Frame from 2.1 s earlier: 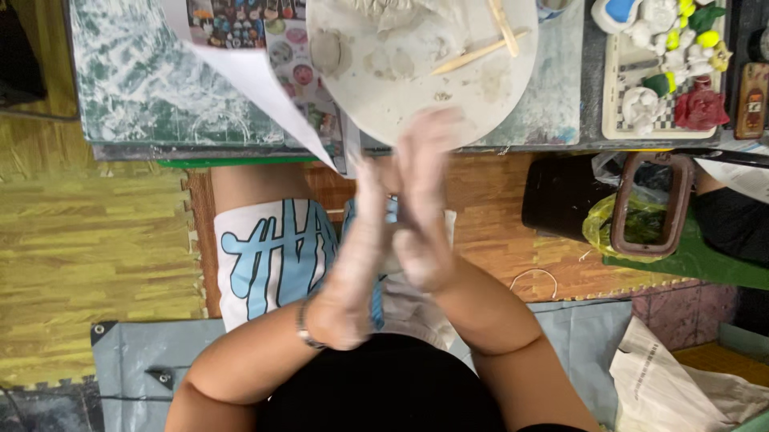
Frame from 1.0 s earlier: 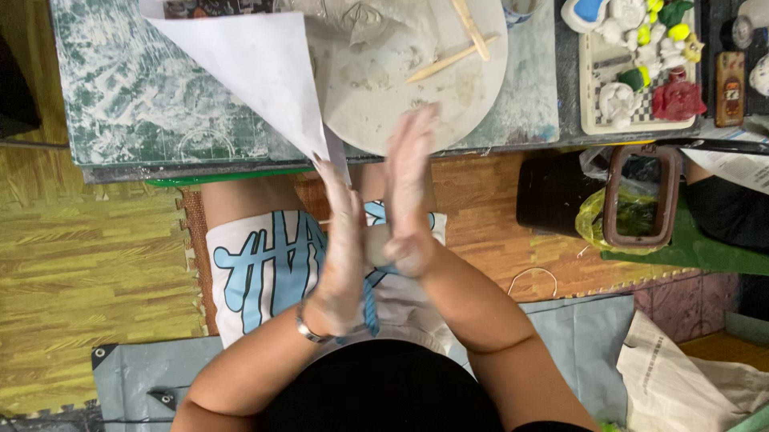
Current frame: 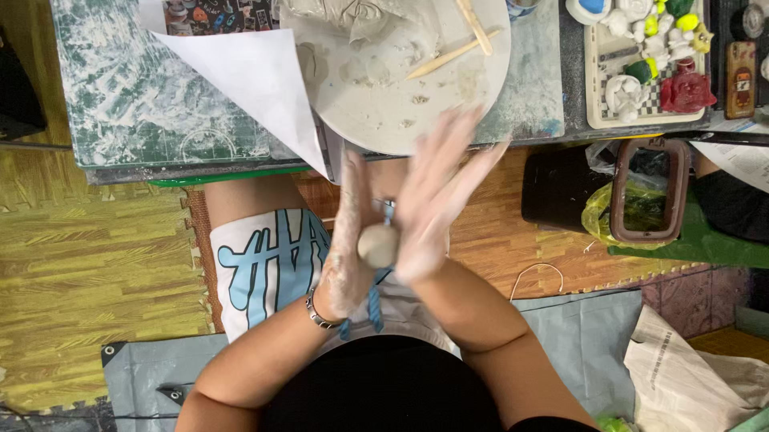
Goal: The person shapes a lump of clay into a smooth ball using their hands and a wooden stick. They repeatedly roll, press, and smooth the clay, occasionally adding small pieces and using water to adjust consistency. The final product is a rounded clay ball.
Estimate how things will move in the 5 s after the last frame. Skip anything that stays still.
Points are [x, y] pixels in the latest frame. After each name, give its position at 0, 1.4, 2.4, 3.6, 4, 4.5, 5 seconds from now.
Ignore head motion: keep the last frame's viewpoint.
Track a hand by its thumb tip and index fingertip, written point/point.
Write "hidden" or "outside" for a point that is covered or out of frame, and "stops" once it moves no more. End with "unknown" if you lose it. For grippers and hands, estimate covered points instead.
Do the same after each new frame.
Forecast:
grey clay ball: [377, 245] [371, 238] [397, 239] [360, 257] [349, 241] [543, 120] hidden
left hand: [328, 251]/[347, 152] [358, 259]/[367, 210] [382, 296]/[370, 173] [320, 244]/[319, 146] [225, 214]/[283, 107] [282, 187]/[322, 158] [330, 206]/[351, 193]
right hand: [441, 226]/[484, 140] [384, 265]/[364, 207] [408, 228]/[402, 125] [379, 317]/[413, 234] [328, 263]/[357, 191] [521, 113]/[588, 58] [564, 47]/[600, 22]

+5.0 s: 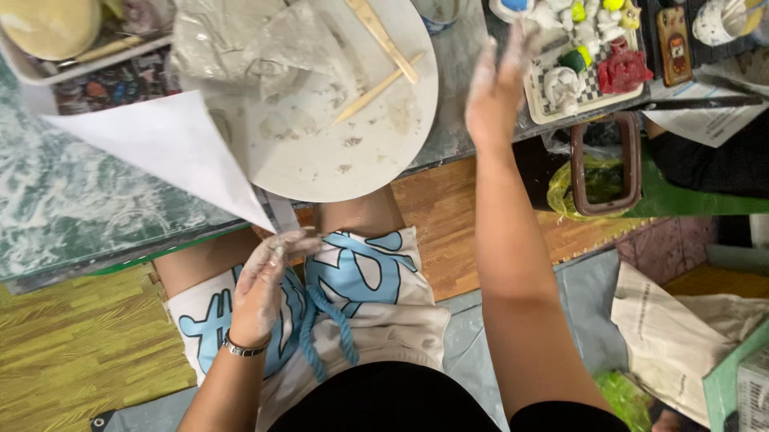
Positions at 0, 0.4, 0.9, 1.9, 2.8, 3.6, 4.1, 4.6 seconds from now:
grey clay ball: hidden hidden hidden [465, 106] [295, 270] [289, 280] [312, 306] [309, 322]
left hand: [281, 257]/[303, 236] [317, 248]/[337, 235] [328, 228]/[340, 215] [304, 262]/[331, 244] [215, 232]/[294, 162] [203, 255]/[267, 177] [209, 249]/[300, 186] [238, 272]/[313, 203]
right hand: [484, 46]/[514, 16] [438, 58]/[473, 26] [436, 76]/[460, 58] [451, 108]/[467, 82] [315, 311]/[321, 181] [312, 344]/[305, 202] [331, 332]/[300, 198] outside

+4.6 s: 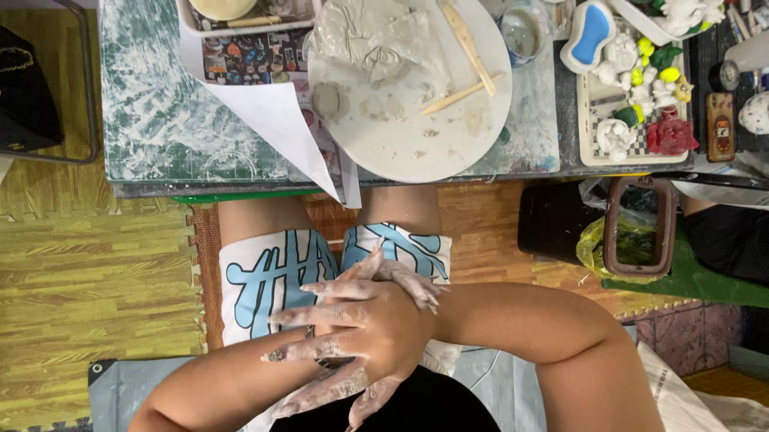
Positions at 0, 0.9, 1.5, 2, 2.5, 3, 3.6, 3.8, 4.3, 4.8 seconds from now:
grey clay ball: [369, 269] [359, 292] hidden hidden [345, 282] [396, 241] [365, 217] [368, 220] [372, 224] [366, 222]
left hand: [325, 207]/[390, 174] [337, 229]/[377, 212] [362, 284]/[398, 259] [329, 229]/[380, 201] [277, 185]/[371, 142] [356, 238]/[380, 187] [352, 222]/[351, 189] [359, 225]/[354, 189] [368, 228]/[359, 192] [361, 226]/[352, 190]
right hand: [361, 429]/[304, 405] [355, 365]/[315, 310] outside/[309, 377] outside/[318, 397] [338, 334]/[327, 247] [430, 217]/[386, 219] [387, 232]/[388, 200] [385, 232]/[385, 200] stops

